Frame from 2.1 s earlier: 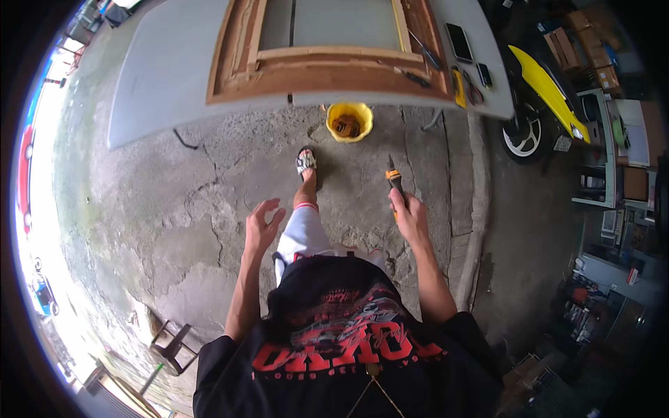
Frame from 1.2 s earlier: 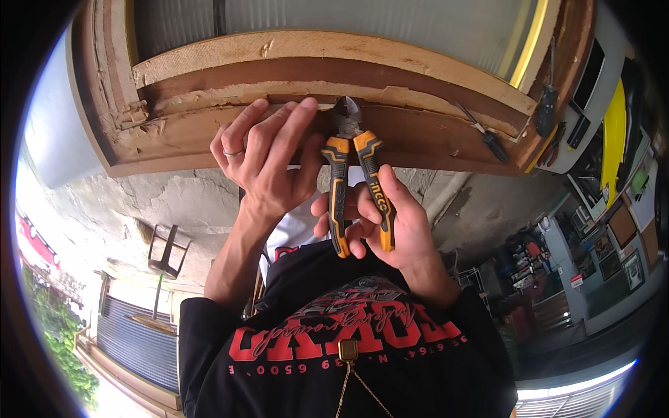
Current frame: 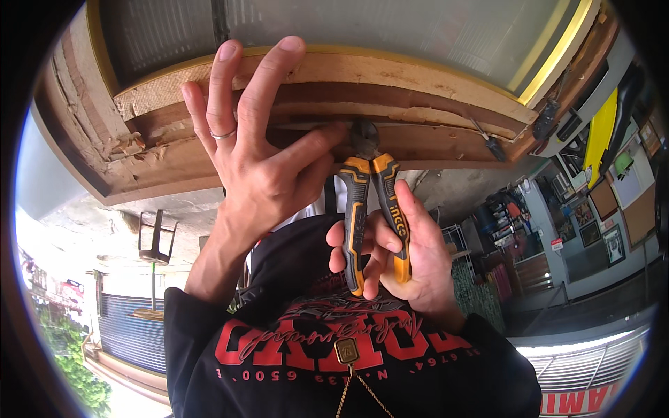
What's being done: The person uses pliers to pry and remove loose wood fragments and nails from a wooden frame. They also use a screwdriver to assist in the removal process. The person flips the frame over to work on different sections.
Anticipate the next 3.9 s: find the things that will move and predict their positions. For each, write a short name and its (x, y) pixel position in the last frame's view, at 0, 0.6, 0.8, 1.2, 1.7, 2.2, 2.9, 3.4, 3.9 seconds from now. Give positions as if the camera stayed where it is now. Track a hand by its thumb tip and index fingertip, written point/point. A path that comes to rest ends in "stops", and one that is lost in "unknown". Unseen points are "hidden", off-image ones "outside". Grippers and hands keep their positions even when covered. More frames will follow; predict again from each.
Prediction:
orange and black cutting pliers: (371, 188) (372, 190) (366, 183) (354, 174) (364, 178) (356, 181) (365, 186) (358, 183) (361, 177)
left hand: (317, 143)/(334, 128) (329, 144)/(338, 132) (314, 146)/(331, 129) (304, 141)/(327, 124) (299, 142)/(324, 126) (297, 141)/(323, 126) (312, 146)/(324, 133) (307, 144)/(318, 135) (306, 143)/(318, 137)
right hand: (410, 175)/(407, 249) (407, 178)/(402, 248) (403, 176)/(389, 239) (383, 175)/(377, 230) (395, 172)/(386, 233) (395, 176)/(380, 239) (400, 177)/(373, 237) (367, 199)/(329, 224) (354, 201)/(331, 206)

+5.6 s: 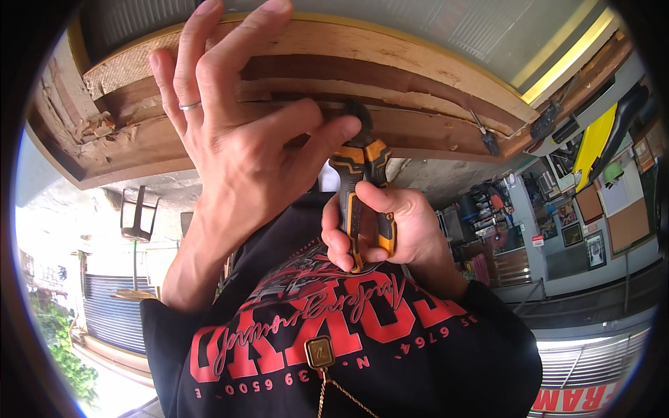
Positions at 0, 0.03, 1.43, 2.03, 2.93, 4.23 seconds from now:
orange and black cutting pliers: (361, 170) (363, 170) (362, 176) (375, 182) (365, 153) (377, 165)
left hand: (344, 122)/(311, 116) (345, 120)/(309, 115) (334, 117)/(308, 112) (335, 125)/(321, 116) (293, 98)/(277, 87) (315, 110)/(296, 90)
right hand: (358, 180)/(327, 223) (358, 180)/(330, 223) (401, 180)/(376, 237) (413, 172)/(403, 246) (392, 161)/(375, 209) (418, 156)/(414, 229)

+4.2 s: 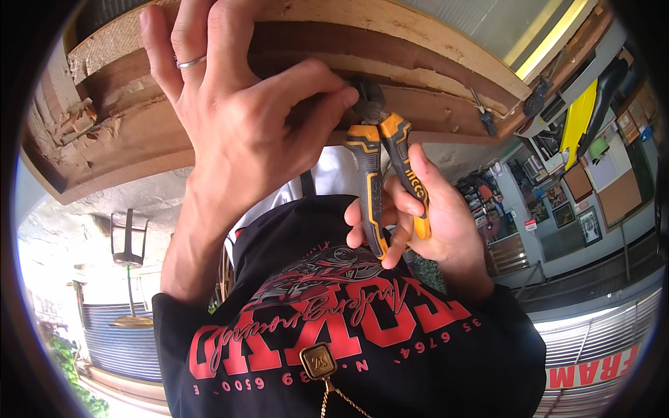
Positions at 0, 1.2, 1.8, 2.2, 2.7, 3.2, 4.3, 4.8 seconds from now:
orange and black cutting pliers: (382, 149) (416, 141) (422, 139) (416, 136) (428, 136) (415, 134) (371, 139) (376, 146)
left hand: (315, 93)/(296, 69) (346, 110)/(328, 86) (354, 96)/(342, 80) (354, 108)/(343, 82) (347, 94)/(340, 76) (332, 79)/(327, 66) (308, 105)/(334, 77) (334, 124)/(347, 83)
right hand: (422, 137)/(427, 212) (448, 121)/(411, 166) (454, 122)/(471, 196) (437, 134)/(415, 163) (445, 116)/(441, 191) (451, 136)/(435, 190) (407, 122)/(408, 192) (422, 140)/(417, 214)

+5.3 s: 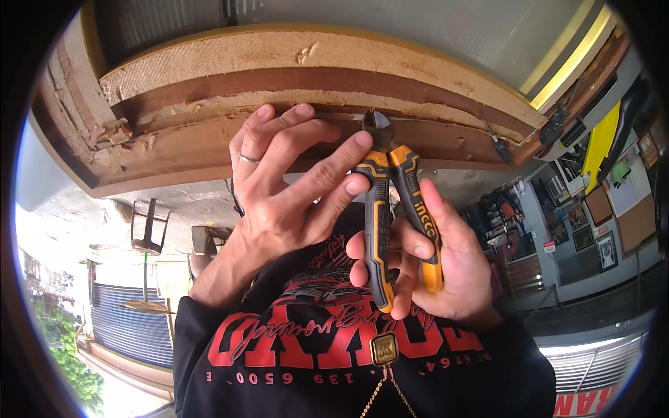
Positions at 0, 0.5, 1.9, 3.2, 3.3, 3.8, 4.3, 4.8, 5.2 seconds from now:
orange and black cutting pliers: (391, 183) (391, 186) (380, 162) (372, 150) (373, 153) (372, 152) (365, 139) (375, 145) (376, 140)
left hand: (363, 174)/(364, 136) (357, 184)/(358, 143) (342, 169)/(334, 153) (342, 149)/(314, 152) (337, 150)/(309, 153) (342, 158)/(309, 160) (342, 149)/(312, 151) (349, 157)/(317, 146) (355, 156)/(315, 153)
right hand: (439, 178)/(433, 254) (433, 173)/(425, 257) (356, 220)/(397, 218) (336, 185)/(347, 188) (336, 192)/(354, 197) (343, 188)/(339, 182) (334, 177)/(334, 178) (360, 167)/(340, 162) (338, 165)/(335, 174)

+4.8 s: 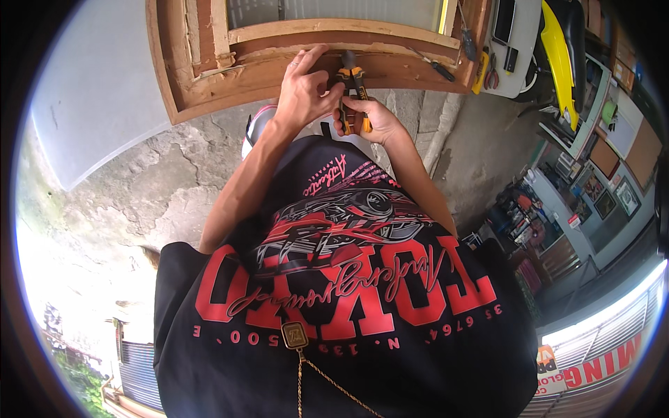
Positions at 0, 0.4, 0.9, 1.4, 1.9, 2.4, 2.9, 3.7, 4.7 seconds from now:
orange and black cutting pliers: (352, 84) (351, 80) (352, 85) (352, 140) (417, 159) (423, 86) (400, 72) (434, 107) (421, 90)
left hand: (338, 87)/(320, 88) (341, 85)/(320, 88) (326, 67)/(320, 65) (335, 120)/(335, 123) (347, 97)/(341, 105) (349, 66)/(348, 50) (365, 51)/(368, 42) (400, 86)/(406, 78) (376, 69)/(381, 58)
right hand: (347, 97)/(336, 102) (335, 100)/(335, 108) (338, 103)/(338, 108) (359, 155)/(362, 145) (411, 168)/(411, 176) (420, 104)/(430, 97) (408, 94)/(418, 85) (445, 117)/(428, 130) (428, 112)/(416, 115)

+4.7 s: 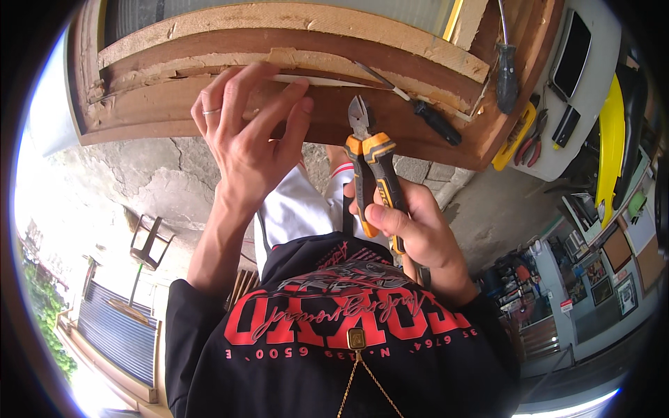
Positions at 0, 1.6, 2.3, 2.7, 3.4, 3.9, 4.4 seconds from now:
orange and black cutting pliers: (372, 159) (341, 131) (347, 132) stops
small black-handled screwdriver: (416, 106) (416, 106) (417, 116) (431, 129) (496, 137) (446, 125) (388, 106)
thin tan wood fragment: (291, 59) (298, 62) (316, 63) (323, 63) (254, 183) hidden hidden
left hand: (300, 104)/(304, 84) (269, 62)/(273, 54) (285, 59)/(292, 45) (296, 55)/(291, 54) (244, 182)/(244, 176) (306, 75)/(301, 74) (258, 127)/(256, 135)
right hand: (370, 209)/(359, 200) (366, 161)/(376, 148) (424, 117)/(430, 108) (446, 140)/(444, 121) (496, 157)/(505, 139) (454, 138)/(454, 118) (375, 170)/(391, 149)

